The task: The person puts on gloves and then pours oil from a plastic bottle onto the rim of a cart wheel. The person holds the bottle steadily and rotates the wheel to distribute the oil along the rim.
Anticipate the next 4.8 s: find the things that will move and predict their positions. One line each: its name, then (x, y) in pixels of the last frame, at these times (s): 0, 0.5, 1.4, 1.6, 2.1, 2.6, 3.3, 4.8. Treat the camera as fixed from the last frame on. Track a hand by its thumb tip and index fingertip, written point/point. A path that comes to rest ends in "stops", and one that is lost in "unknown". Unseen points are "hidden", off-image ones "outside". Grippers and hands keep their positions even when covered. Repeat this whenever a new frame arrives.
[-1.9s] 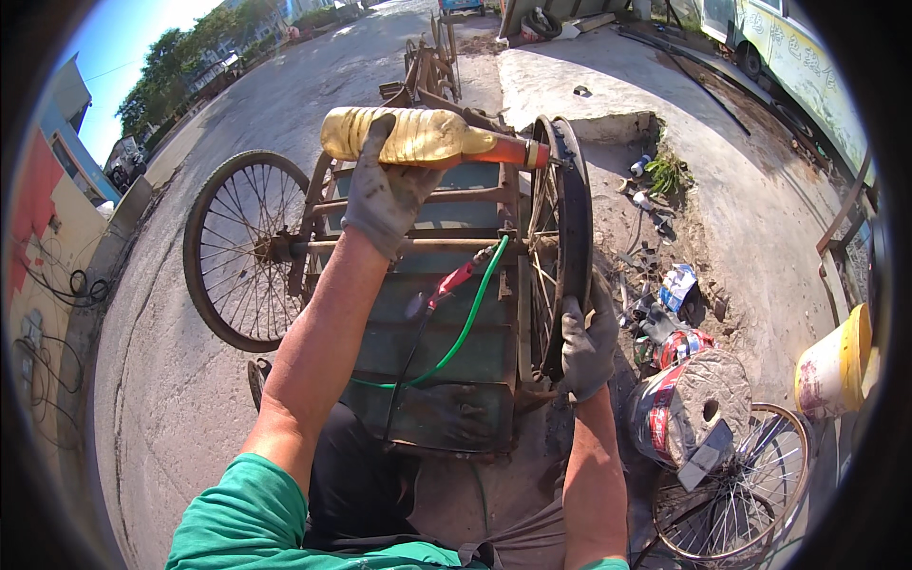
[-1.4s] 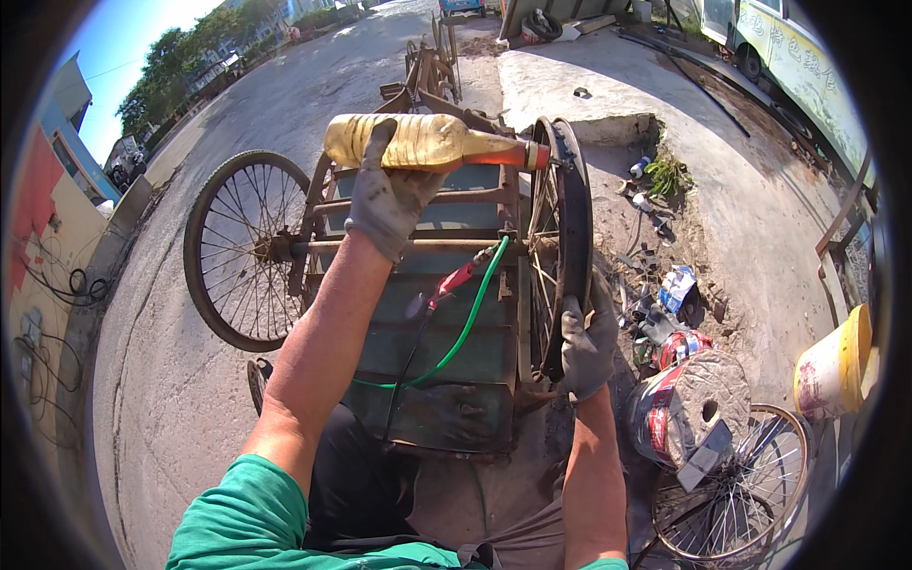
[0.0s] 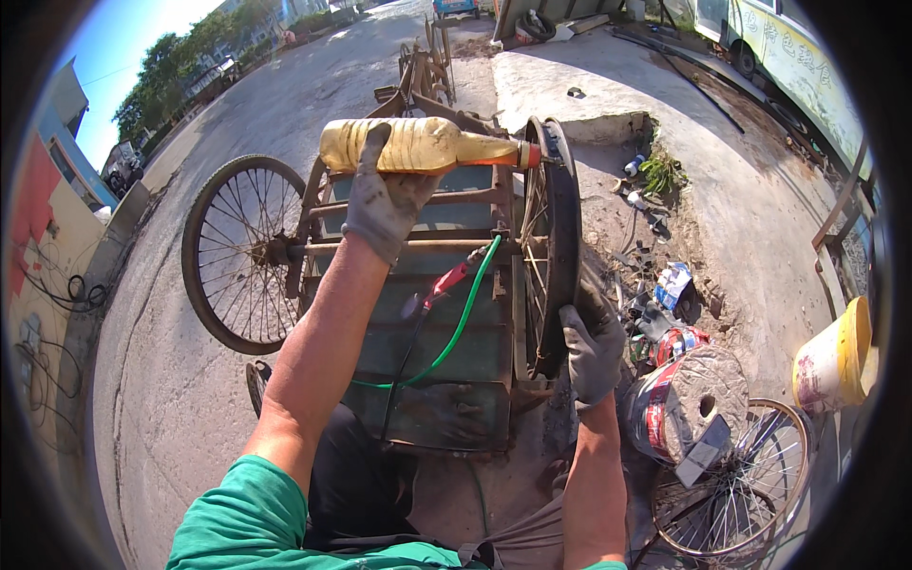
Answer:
yellowish plastic oil bottle with red cap: (425, 147) (425, 146) (433, 153) (445, 203) (471, 303) (464, 294) (420, 198) (428, 140)
left hand: (382, 129)/(411, 128) (384, 127)/(413, 126) (385, 136)/(418, 133) (386, 191)/(426, 186) (416, 291)/(458, 290) (399, 288)/(446, 268) (388, 186)/(410, 177) (413, 122)/(433, 121)
right hand: (563, 311)/(571, 281) (565, 311)/(572, 277) (560, 310)/(573, 275) (583, 306)/(605, 273) (577, 310)/(574, 291) (595, 300)/(590, 284) (564, 317)/(565, 308) (557, 305)/(569, 269)

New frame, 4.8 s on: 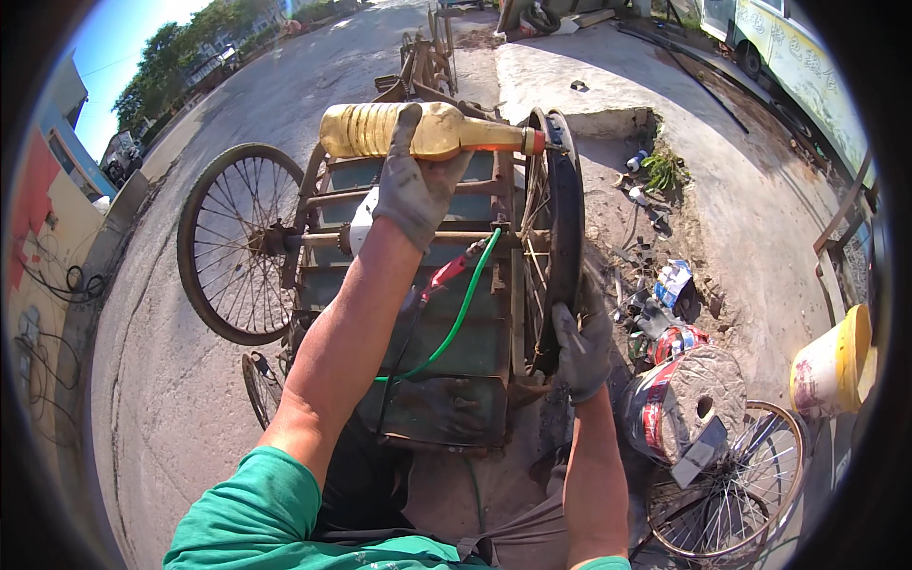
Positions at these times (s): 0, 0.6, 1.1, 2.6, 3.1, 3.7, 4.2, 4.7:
yellowish plastic oil bottle with red cap: (429, 131) (432, 135) (436, 134) (439, 157) stops
left hand: (413, 112)/(434, 111) (414, 112)/(437, 114) (417, 112)/(441, 114) (413, 136)/(441, 137) (413, 138)/(445, 139) (414, 135)/(440, 136) stops
right hand: (557, 303)/(571, 266) (558, 301)/(571, 268) (560, 300)/(571, 268) (557, 307)/(568, 280) (560, 313)/(563, 288) (556, 308)/(564, 295) (556, 310)/(567, 289) (565, 310)/(579, 287)

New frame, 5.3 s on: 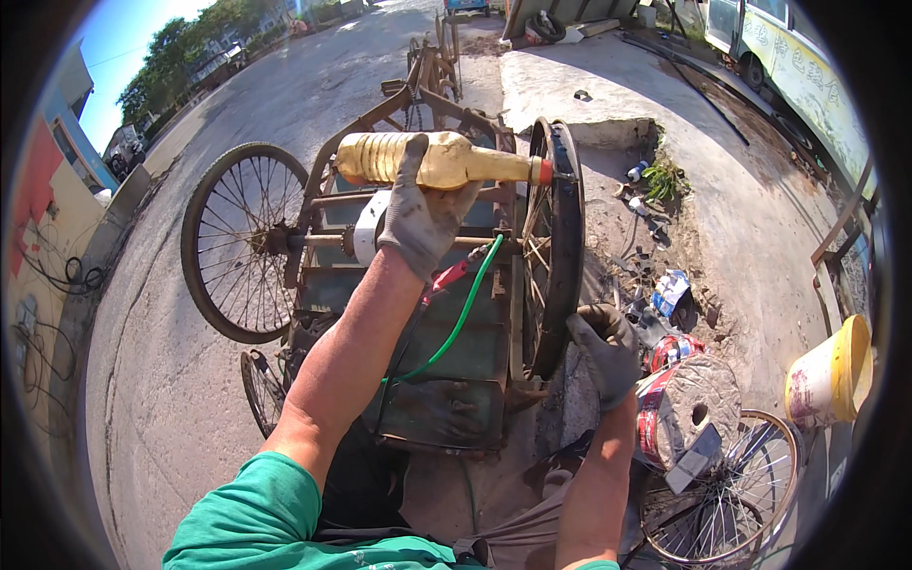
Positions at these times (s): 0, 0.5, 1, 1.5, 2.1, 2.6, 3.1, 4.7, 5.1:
right hand: (572, 321)/(574, 317) (577, 310)/(575, 305) (578, 299)/(577, 292) (581, 292)/(580, 288) (570, 326)/(575, 314) (569, 315)/(574, 305) (571, 310)/(573, 301) (576, 307)/(579, 303) (576, 316)/(583, 304)

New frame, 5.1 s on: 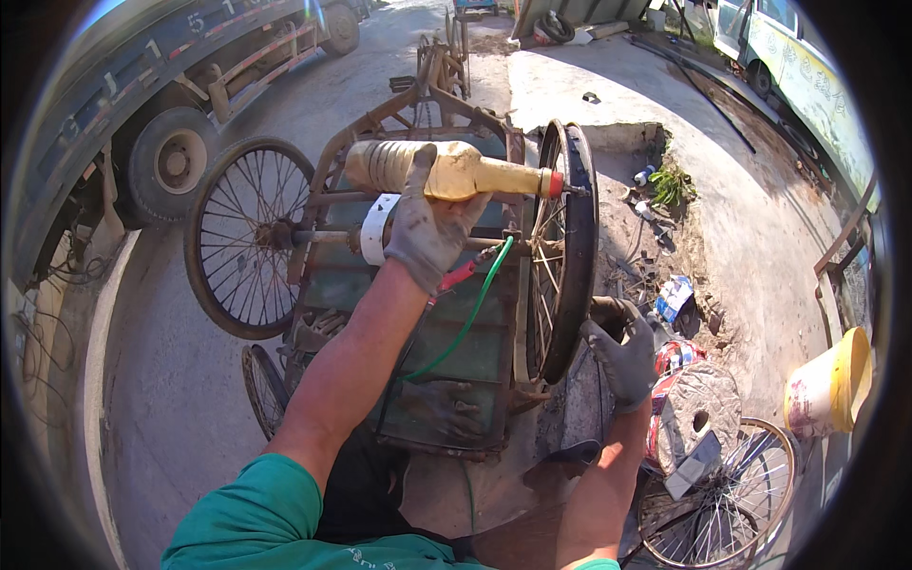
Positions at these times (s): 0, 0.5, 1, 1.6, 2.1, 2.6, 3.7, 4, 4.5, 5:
right hand: (587, 322)/(594, 310) (584, 326)/(586, 317) (586, 316)/(590, 301) (583, 325)/(590, 301) (583, 323)/(592, 296) (583, 322)/(591, 293) (585, 318)/(593, 289) (583, 317)/(593, 288) (587, 329)/(599, 308) (582, 323)/(587, 309)

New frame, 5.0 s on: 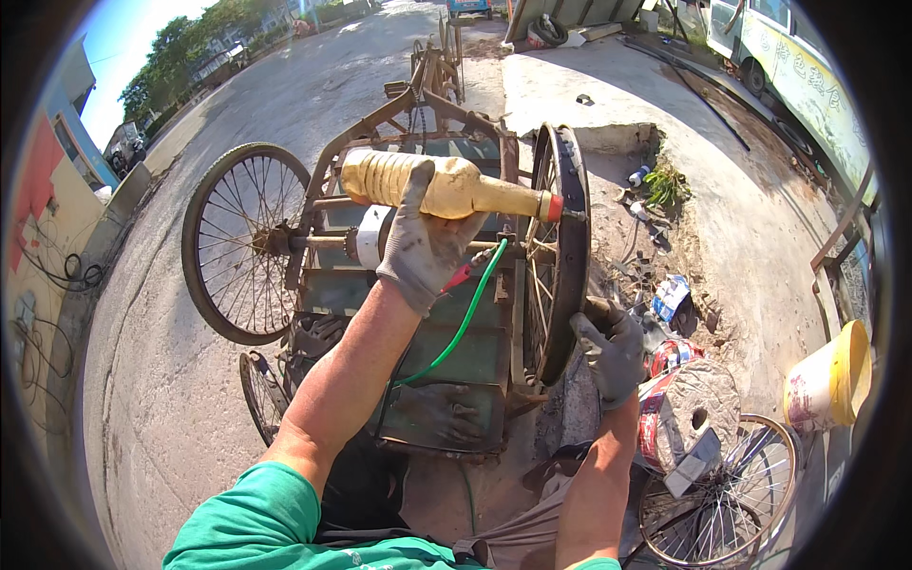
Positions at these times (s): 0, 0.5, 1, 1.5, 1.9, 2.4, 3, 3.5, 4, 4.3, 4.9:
right hand: (576, 323)/(581, 309) (576, 313)/(580, 297) (575, 312)/(579, 297) (577, 312)/(581, 298) (576, 312)/(580, 298) (579, 308)/(581, 292) (583, 307)/(586, 282) (582, 314)/(584, 300) (581, 311)/(582, 298) (582, 308)/(583, 295) (586, 295)/(591, 272)

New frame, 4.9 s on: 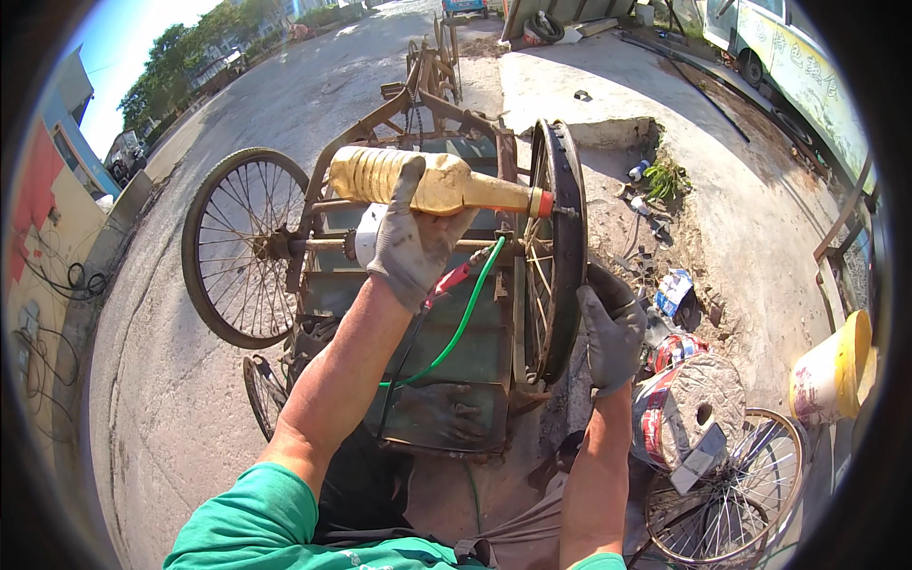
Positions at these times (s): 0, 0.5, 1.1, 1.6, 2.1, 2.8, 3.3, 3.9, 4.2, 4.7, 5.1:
yellowish plastic oil bottle with red cap: (439, 184) (438, 179) (441, 177) (442, 186) (441, 185) (436, 173) (437, 171) (434, 161) stops
left hand: (417, 164)/(442, 163) (418, 159)/(441, 159) (418, 157)/(443, 157) (417, 165)/(444, 164) (420, 164)/(442, 165) (417, 154)/(440, 154) (418, 151)/(441, 152) (418, 140)/(438, 143) stops
right hand: (583, 291)/(588, 268) (584, 291)/(591, 267) (584, 295)/(590, 267) (583, 309)/(581, 303) (580, 303)/(581, 282) (582, 305)/(588, 277) (567, 334)/(576, 324) (571, 324)/(578, 317) (571, 307)/(574, 298) (573, 298)/(573, 292) (576, 308)/(576, 288)

